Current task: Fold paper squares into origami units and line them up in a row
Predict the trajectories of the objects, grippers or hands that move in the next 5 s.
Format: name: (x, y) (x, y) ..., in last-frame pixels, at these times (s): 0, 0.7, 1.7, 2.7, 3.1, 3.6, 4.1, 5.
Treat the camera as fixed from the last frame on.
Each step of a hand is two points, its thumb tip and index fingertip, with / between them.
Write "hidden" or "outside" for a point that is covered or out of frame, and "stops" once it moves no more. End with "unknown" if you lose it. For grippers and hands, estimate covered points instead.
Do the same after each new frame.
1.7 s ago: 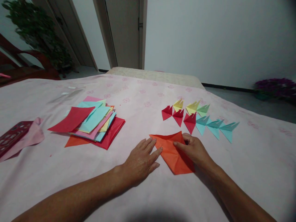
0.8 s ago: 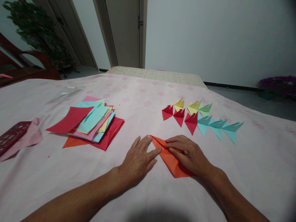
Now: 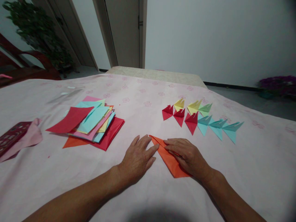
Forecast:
left hand: (153, 157)/(159, 146) (153, 156)/(157, 145) (156, 151)/(158, 137) (158, 146)/(157, 136) (156, 145)/(155, 137) (154, 145)/(154, 136) (147, 141)/(149, 131) (169, 177)/(163, 139)
right hand: (174, 151)/(165, 148) (171, 152)/(164, 149) (172, 157)/(162, 152) (172, 157)/(163, 151) (172, 157)/(163, 151) (172, 157)/(163, 152) (172, 157)/(163, 152) (170, 156)/(166, 147)

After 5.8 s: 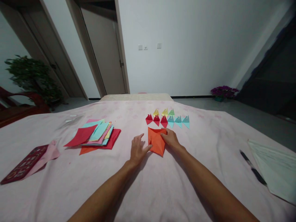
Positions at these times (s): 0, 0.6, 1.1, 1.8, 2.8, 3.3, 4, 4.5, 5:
orange origami paper: (157, 140) (151, 138) (148, 134) (147, 133) (147, 133) (148, 133) (150, 135) (155, 139) (154, 140)
left hand: (150, 146)/(144, 134) (140, 136)/(139, 132) (134, 141)/(139, 137) (136, 136)/(136, 138) (139, 139)/(140, 140) (145, 150)/(146, 141) (145, 148)/(147, 140) (146, 148)/(148, 141) (145, 146)/(146, 140)
right hand: (162, 134)/(161, 130) (158, 151)/(147, 142) (150, 142)/(147, 142) (152, 135)/(151, 133) (153, 138)/(150, 134) (155, 141)/(152, 140) (156, 136)/(154, 129) (153, 132)/(152, 127) (156, 134)/(149, 134)

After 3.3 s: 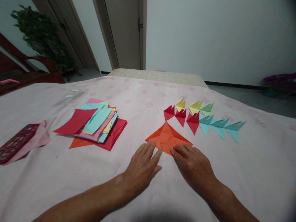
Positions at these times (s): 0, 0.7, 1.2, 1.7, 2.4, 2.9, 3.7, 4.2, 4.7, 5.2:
orange origami paper: (167, 139) (169, 142) (177, 152) (177, 155) (175, 156) (174, 155) (171, 154) (171, 154) (168, 152) (169, 152)
left hand: (159, 166)/(162, 151) (159, 165)/(164, 152) (162, 165)/(165, 153) (159, 161)/(163, 151) (155, 156)/(161, 147) (154, 155)/(158, 146) (154, 154)/(157, 145) (154, 153)/(159, 139) (156, 154)/(157, 141) (151, 149)/(152, 137)
right hand: (178, 155)/(171, 152) (180, 146)/(177, 133) (176, 140)/(175, 129) (180, 145)/(169, 141) (177, 148)/(171, 149) (176, 151)/(170, 151) (176, 155)/(171, 155) (178, 155)/(173, 156) (174, 155)/(166, 148) (174, 155)/(167, 149)

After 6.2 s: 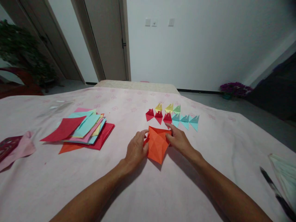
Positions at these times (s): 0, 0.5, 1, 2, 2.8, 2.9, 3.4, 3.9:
orange origami paper: (158, 144) (150, 142) (147, 139) (149, 133) (149, 134) stops
left hand: (146, 144)/(149, 132) (138, 134)/(139, 129) (133, 131)/(135, 126) (133, 138)/(134, 137) (136, 140)/(137, 141) (136, 143)/(139, 141) (140, 148)/(142, 138) (135, 136)/(138, 131)
right hand: (168, 135)/(165, 124) (160, 159)/(147, 147) (154, 147)/(146, 145) (155, 141)/(159, 148) (157, 142)/(155, 136) (155, 143)/(151, 139) (160, 141)/(156, 141) (157, 137)/(157, 128)

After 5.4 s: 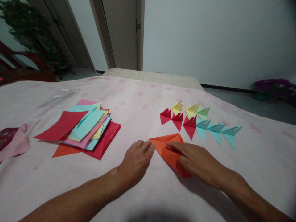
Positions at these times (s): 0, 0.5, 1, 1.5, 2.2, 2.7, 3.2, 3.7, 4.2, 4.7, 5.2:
left hand: (151, 155)/(156, 149) (144, 143)/(151, 140) (148, 138)/(152, 138) (151, 142)/(155, 138) (149, 138)/(149, 140) (149, 138)/(148, 140) (149, 137)/(149, 139) (152, 142)/(150, 138) (142, 130)/(145, 131) (154, 161)/(158, 147) (155, 167)/(160, 152)
right hand: (183, 155)/(167, 147) (164, 152)/(164, 151) (162, 148)/(165, 152) (161, 147)/(163, 150) (163, 146)/(163, 149) (162, 146)/(163, 150) (163, 146)/(163, 149) (163, 146)/(162, 148) (163, 145)/(163, 149) (167, 146)/(168, 144) (174, 140)/(186, 126)

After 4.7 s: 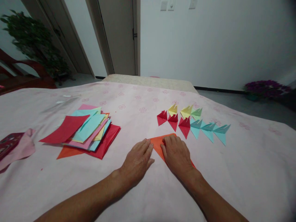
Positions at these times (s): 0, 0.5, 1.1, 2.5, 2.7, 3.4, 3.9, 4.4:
orange origami paper: (168, 149) (169, 151) (168, 154) (168, 156) (169, 157) (172, 154) stops
right hand: (164, 145)/(164, 143) (170, 139)/(180, 125) (170, 149)/(163, 146) (180, 160)/(165, 153) (181, 161)/(165, 153) (179, 148)/(168, 142) (181, 149)/(172, 149) (185, 146)/(175, 144)

